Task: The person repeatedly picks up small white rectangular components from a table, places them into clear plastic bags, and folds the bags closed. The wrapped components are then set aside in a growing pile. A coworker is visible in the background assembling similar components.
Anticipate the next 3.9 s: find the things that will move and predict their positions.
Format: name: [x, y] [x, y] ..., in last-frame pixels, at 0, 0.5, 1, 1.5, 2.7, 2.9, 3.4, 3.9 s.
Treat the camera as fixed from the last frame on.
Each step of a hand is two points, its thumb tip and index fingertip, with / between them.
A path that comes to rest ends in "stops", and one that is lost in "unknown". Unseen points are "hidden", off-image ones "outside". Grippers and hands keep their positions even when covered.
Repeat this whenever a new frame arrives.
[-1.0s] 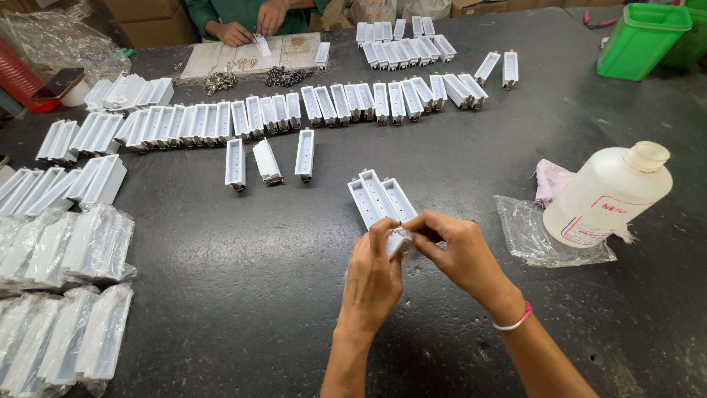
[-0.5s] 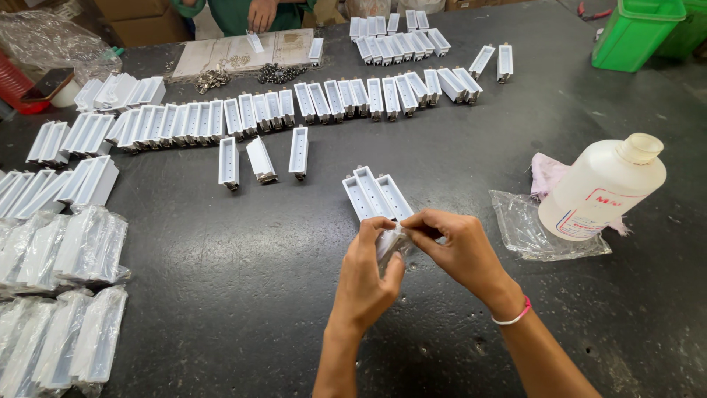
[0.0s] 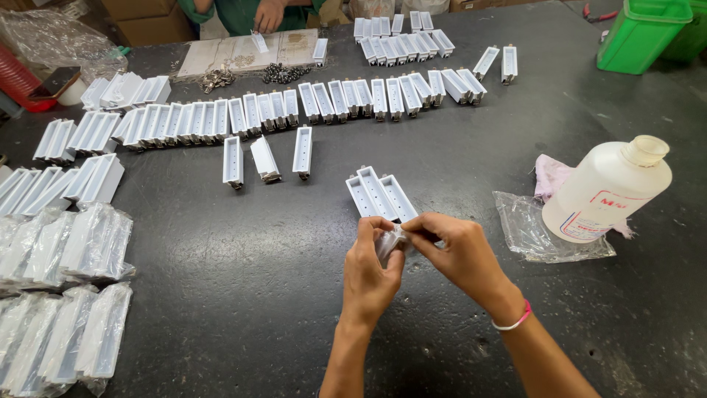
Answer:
white rectangular component in clear plastic bag: [390, 244] [377, 238] [345, 256] [345, 250] [102, 268] [98, 256] [128, 251] hidden
left hand: [400, 246]/[388, 225] [383, 236]/[371, 218] [324, 226]/[317, 215] [324, 223]/[315, 213] [127, 248]/[97, 226] [105, 227]/[84, 223] [231, 207]/[217, 188] [407, 231]/[398, 215]
right hand: [410, 240]/[405, 226] [405, 241]/[392, 219] [385, 247]/[375, 227] [353, 294]/[357, 242] [360, 271]/[356, 244] [363, 265]/[358, 244] [443, 201]/[438, 193] [456, 197]/[454, 187]

